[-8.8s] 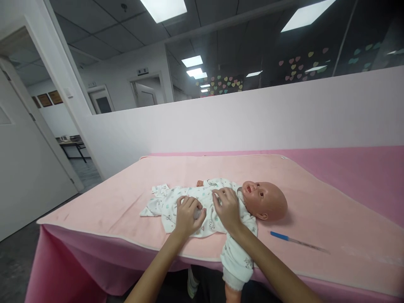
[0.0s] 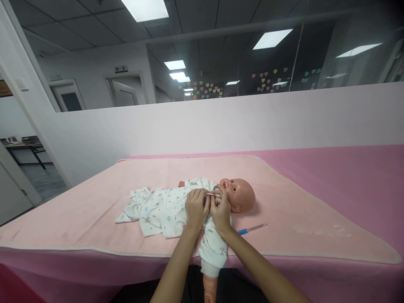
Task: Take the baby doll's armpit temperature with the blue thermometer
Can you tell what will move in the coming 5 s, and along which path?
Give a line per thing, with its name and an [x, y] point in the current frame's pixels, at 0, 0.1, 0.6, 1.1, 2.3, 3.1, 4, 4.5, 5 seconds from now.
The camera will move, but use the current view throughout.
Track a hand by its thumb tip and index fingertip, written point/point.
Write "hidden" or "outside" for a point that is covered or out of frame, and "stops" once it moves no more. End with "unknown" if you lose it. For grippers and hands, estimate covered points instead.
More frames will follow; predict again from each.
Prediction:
left hand: [208, 197]/[210, 195] [208, 196]/[209, 196] [206, 195]/[208, 195] [206, 195]/[208, 195] [197, 203]/[199, 203] [199, 204]/[200, 201] [200, 202]/[200, 200] [190, 202]/[191, 196] [180, 208]/[184, 209]
right hand: [214, 196]/[216, 185] [213, 196]/[216, 185] [213, 196]/[209, 196] [212, 196]/[208, 192] [218, 197]/[214, 193] [204, 201]/[201, 201] stops

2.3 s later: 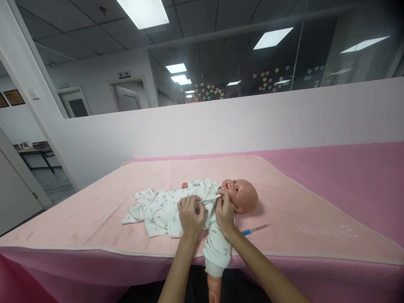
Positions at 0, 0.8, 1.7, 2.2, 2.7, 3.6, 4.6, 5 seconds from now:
left hand: [200, 204]/[202, 204] [202, 205]/[204, 202] [204, 203]/[203, 201] [193, 203]/[194, 197] [184, 209]/[187, 210] [188, 209]/[190, 208] [177, 209]/[177, 201] [203, 190]/[204, 189]
right hand: [221, 198]/[217, 194] [208, 201]/[204, 202] [209, 201]/[205, 203] [209, 201]/[205, 202] [210, 200]/[206, 201] [210, 200]/[207, 201] [212, 198]/[209, 198] [242, 205]/[238, 202]

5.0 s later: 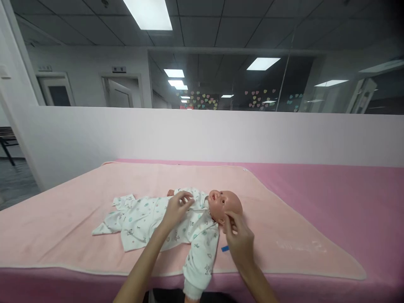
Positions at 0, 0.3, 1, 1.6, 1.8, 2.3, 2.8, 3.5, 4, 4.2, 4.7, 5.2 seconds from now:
blue-capped thermometer: [228, 248] [238, 240] [221, 193] hidden hidden hidden hidden hidden hidden hidden hidden hidden
left hand: [190, 201]/[191, 200] [201, 211]/[201, 210] [190, 179]/[189, 179] [194, 184]/[194, 186] [192, 186]/[193, 185] [154, 218]/[160, 215] [188, 187]/[185, 195] stops
right hand: [228, 219]/[224, 216] [253, 237]/[246, 233] [233, 207]/[227, 209] [198, 187]/[196, 187] [197, 183]/[195, 185] [207, 199]/[206, 210] [223, 189]/[219, 192] [233, 185]/[228, 188] [232, 186]/[226, 190] stops

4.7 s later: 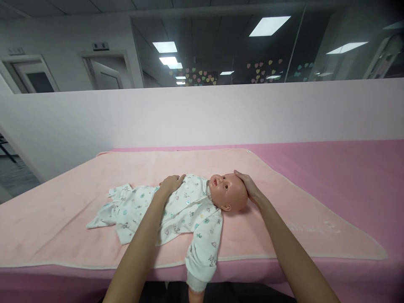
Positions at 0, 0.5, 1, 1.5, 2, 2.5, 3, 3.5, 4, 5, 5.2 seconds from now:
left hand: [185, 175]/[181, 183] [185, 175]/[181, 183] [186, 175]/[182, 183] [185, 175]/[181, 183] [185, 175]/[182, 182] [185, 175]/[182, 182] [185, 175]/[182, 184] [201, 185]/[198, 189] [205, 199]/[202, 196] [188, 171]/[189, 178] [187, 170]/[188, 178]
right hand: [234, 170]/[227, 176] [234, 171]/[226, 175] [237, 169]/[228, 174] [238, 169]/[230, 173] [238, 169]/[229, 173] [235, 171]/[227, 174] [233, 172]/[226, 175] [232, 172]/[224, 177] [232, 172]/[226, 176] [198, 183]/[197, 183] [200, 181]/[199, 185]

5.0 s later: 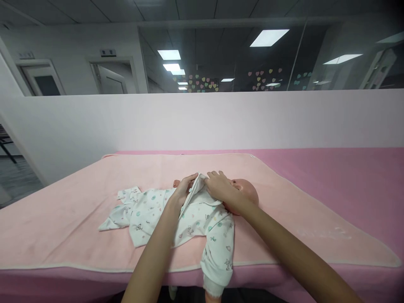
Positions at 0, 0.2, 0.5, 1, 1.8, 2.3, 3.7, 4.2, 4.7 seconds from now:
blue-capped thermometer: hidden hidden [221, 154] [231, 192] [259, 229] stops
left hand: [199, 173]/[200, 181] [198, 173]/[199, 181] [208, 182]/[208, 182] [219, 193]/[217, 191] [216, 192]/[216, 188] [213, 190]/[217, 187] [212, 193]/[214, 189] [212, 193]/[214, 189] [213, 195]/[217, 192]
right hand: [209, 186]/[207, 186] [211, 184]/[210, 188] [240, 160]/[233, 170] [256, 196]/[246, 200] [220, 202]/[214, 196] [218, 197]/[211, 195] [216, 197]/[215, 190] [216, 197]/[214, 193] [215, 197]/[214, 197]

